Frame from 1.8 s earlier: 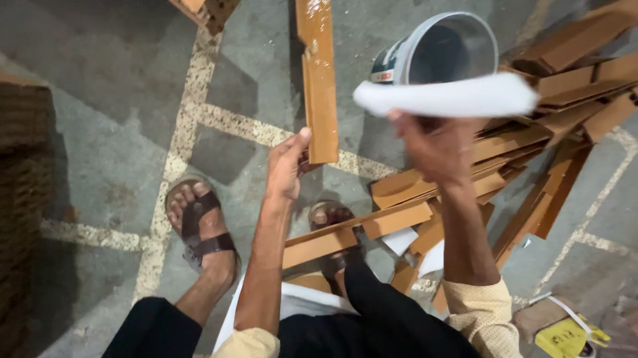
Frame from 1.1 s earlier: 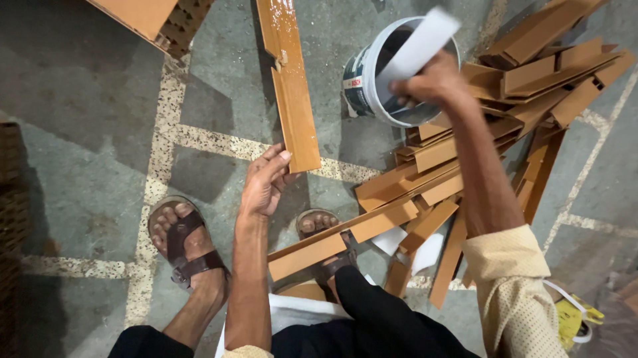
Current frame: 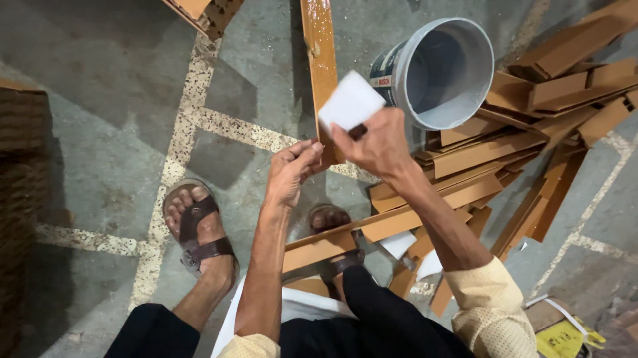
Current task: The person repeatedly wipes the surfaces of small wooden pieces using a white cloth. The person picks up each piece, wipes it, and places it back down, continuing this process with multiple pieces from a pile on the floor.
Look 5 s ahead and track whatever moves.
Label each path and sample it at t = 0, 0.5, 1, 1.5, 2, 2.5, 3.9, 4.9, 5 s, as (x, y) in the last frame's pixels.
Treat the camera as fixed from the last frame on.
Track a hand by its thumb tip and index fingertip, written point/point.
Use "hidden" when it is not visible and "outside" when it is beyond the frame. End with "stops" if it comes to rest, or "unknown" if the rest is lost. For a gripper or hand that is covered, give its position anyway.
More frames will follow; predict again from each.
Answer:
white foam wiping strip: (351, 103) (345, 41) (393, 96) (347, 44) (400, 46) (350, 112) (487, 66) (484, 90) (483, 99)
notched brown angle piece: (321, 65) (318, 78) (314, 70) (306, 68) (312, 71) (309, 70) (268, 142) (299, 120) (298, 124)
left hand: (317, 145)/(322, 142) (315, 148)/(320, 143) (303, 146)/(310, 141) (297, 144)/(306, 138) (298, 142)/(308, 138) (297, 141)/(301, 133) (119, 152)/(166, 144) (249, 158)/(216, 106) (246, 163)/(217, 111)
right hand: (332, 124)/(339, 113) (333, 74)/(329, 62) (366, 131)/(362, 124) (342, 78)/(338, 71) (369, 81)/(367, 83) (345, 140)/(335, 138) (455, 78)/(464, 64) (481, 100)/(475, 104) (484, 103)/(486, 115)

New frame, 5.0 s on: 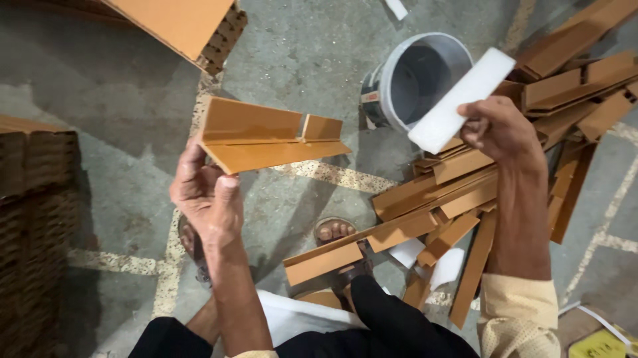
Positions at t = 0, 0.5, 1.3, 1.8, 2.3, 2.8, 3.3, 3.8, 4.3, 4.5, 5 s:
white foam wiping strip: (462, 100) (382, 142) (372, 158) (377, 178) (422, 152) (389, 206) (422, 210) (391, 194) (387, 176) (377, 160) (395, 121)
notched brown angle piece: (276, 139) (277, 141) (278, 155) (281, 166) (290, 152) (299, 130) (281, 152) (302, 151) (299, 137) (299, 116) (320, 128)
left hand: (231, 178)/(203, 134) (252, 184)/(225, 134) (268, 192)/(243, 146) (296, 196)/(268, 151) (280, 190)/(251, 139) (281, 187)/(260, 144) (276, 186)/(254, 143) (289, 187)/(270, 144) (281, 170)/(263, 132) (301, 147)/(288, 122) (305, 135)/(322, 135)
right hand: (462, 104)/(467, 116) (358, 150)/(358, 146) (341, 163)/(334, 169) (340, 188)/(343, 176) (387, 173)/(382, 164) (352, 224)/(345, 170) (365, 198)/(375, 160) (359, 183)/(383, 150) (362, 154)/(363, 142) (355, 144)/(358, 132) (355, 127)/(362, 116)

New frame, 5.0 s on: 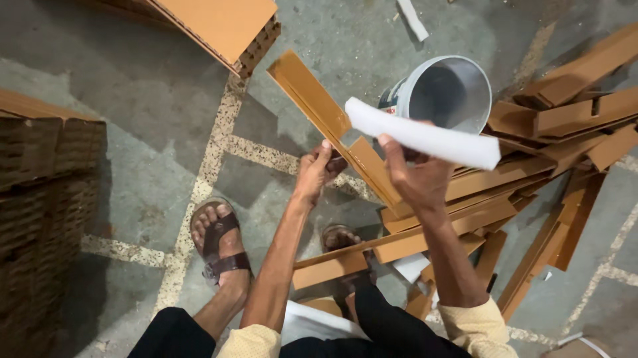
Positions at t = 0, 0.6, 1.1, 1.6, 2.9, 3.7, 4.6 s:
white foam wiping strip: (423, 136) (325, 72) (316, 76) (343, 110) (364, 188) (356, 189) (364, 201)
notched brown angle piece: (341, 137) (333, 162) (328, 158) (327, 164) (327, 149) (324, 146) (325, 140)
left hand: (326, 143)/(342, 144) (317, 163)/(332, 163) (321, 167)/(332, 166) (318, 165)/(328, 165) (317, 161)/(305, 152) (315, 157)/(302, 149) (310, 157)/(305, 152)
right hand: (383, 139)/(391, 128) (334, 91)/(329, 83) (335, 101)/(325, 92) (359, 134)/(343, 130) (365, 199)/(352, 186) (363, 195)/(346, 188) (367, 208)/(354, 201)

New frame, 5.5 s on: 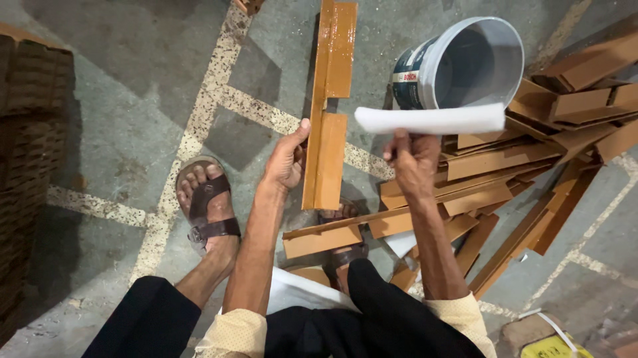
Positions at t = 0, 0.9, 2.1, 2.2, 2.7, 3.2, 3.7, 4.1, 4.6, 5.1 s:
white foam wiping strip: (430, 119) (422, 117) (344, 86) (347, 81) (360, 127) (377, 79) (395, 136) (377, 94) (416, 141) (365, 85)
notched brown angle piece: (328, 104) (327, 106) (324, 66) (323, 67) (327, 75) stops
left hand: (303, 124)/(323, 129) (304, 123)/(322, 128) (320, 132)/(325, 130) (323, 133)/(327, 133) (320, 131)/(329, 133) (315, 124)/(323, 131) (318, 123)/(322, 134) stops
right hand: (398, 126)/(390, 135) (391, 125)/(383, 129) (343, 102)/(343, 87) (341, 102)/(342, 87) (362, 152)/(349, 145) (367, 97)/(362, 91) (384, 162)/(374, 152) (348, 107)/(354, 100) (372, 161)/(379, 148) (358, 105)/(350, 99)

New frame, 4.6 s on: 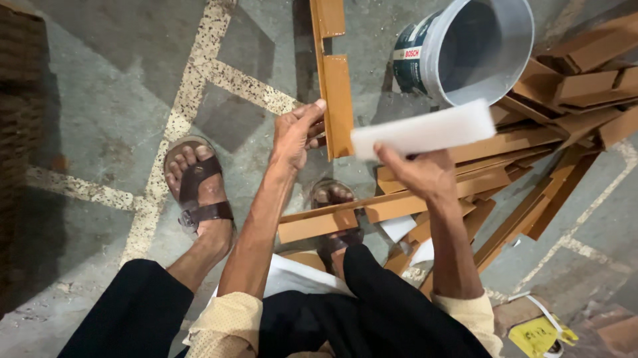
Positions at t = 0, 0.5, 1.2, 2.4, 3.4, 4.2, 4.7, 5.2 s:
white foam wiping strip: (423, 131) (372, 70) (413, 155) (439, 194) (534, 218) (452, 182) (452, 172) (466, 198)
notched brown angle piece: (331, 55) (329, 58) (331, 55) (360, 68) outside stops
notched brown angle piece: (360, 209) (360, 209) (360, 209) (360, 209) (360, 209) (360, 209) (355, 164) (333, 121)
left hand: (320, 106)/(329, 111) (322, 106)/(332, 117) (319, 100)/(332, 108) (347, 110)/(350, 80) (388, 141)/(384, 147) (388, 184)/(377, 177) (349, 165)/(360, 152) (325, 114)/(346, 96)
right hand: (376, 151)/(384, 137) (364, 91)/(355, 85) (393, 156)/(380, 136) (412, 195)/(407, 187) (520, 201)/(532, 195) (463, 206)/(471, 181) (461, 196)/(472, 176) (458, 206)/(498, 200)

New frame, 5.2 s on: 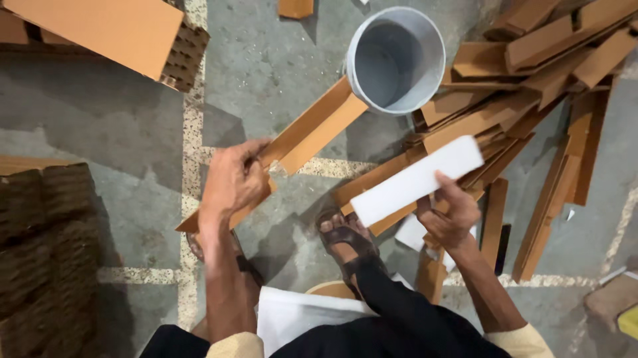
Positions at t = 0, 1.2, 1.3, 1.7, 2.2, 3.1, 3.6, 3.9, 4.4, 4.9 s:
white foam wiping strip: (417, 181) (385, 17) (419, 13) (358, 93) (399, 81) (418, 47) (398, 44) (402, 44) (472, 40) (441, 86)
notched brown angle piece: (282, 159) (341, 147) (307, 127) (283, 110) (286, 107) (292, 155) (315, 132) (301, 112) (311, 111) (330, 113)
left hand: (253, 159)/(268, 138) (303, 136)/(316, 162) (277, 115)/(302, 146) (236, 90)/(277, 110) (282, 139)/(308, 154) (293, 195)/(322, 160) (312, 197)/(314, 167) (282, 187)/(305, 176) (283, 192)/(308, 175) (296, 194)/(316, 162)
right hand: (419, 190)/(439, 173) (349, 156)/(351, 74) (360, 158)/(383, 64) (325, 173)/(382, 109) (336, 170)/(386, 103) (400, 56)/(406, 37) (399, 65)/(394, 55) (391, 77)/(397, 74) (471, 45)/(467, 58) (449, 80)/(447, 87)

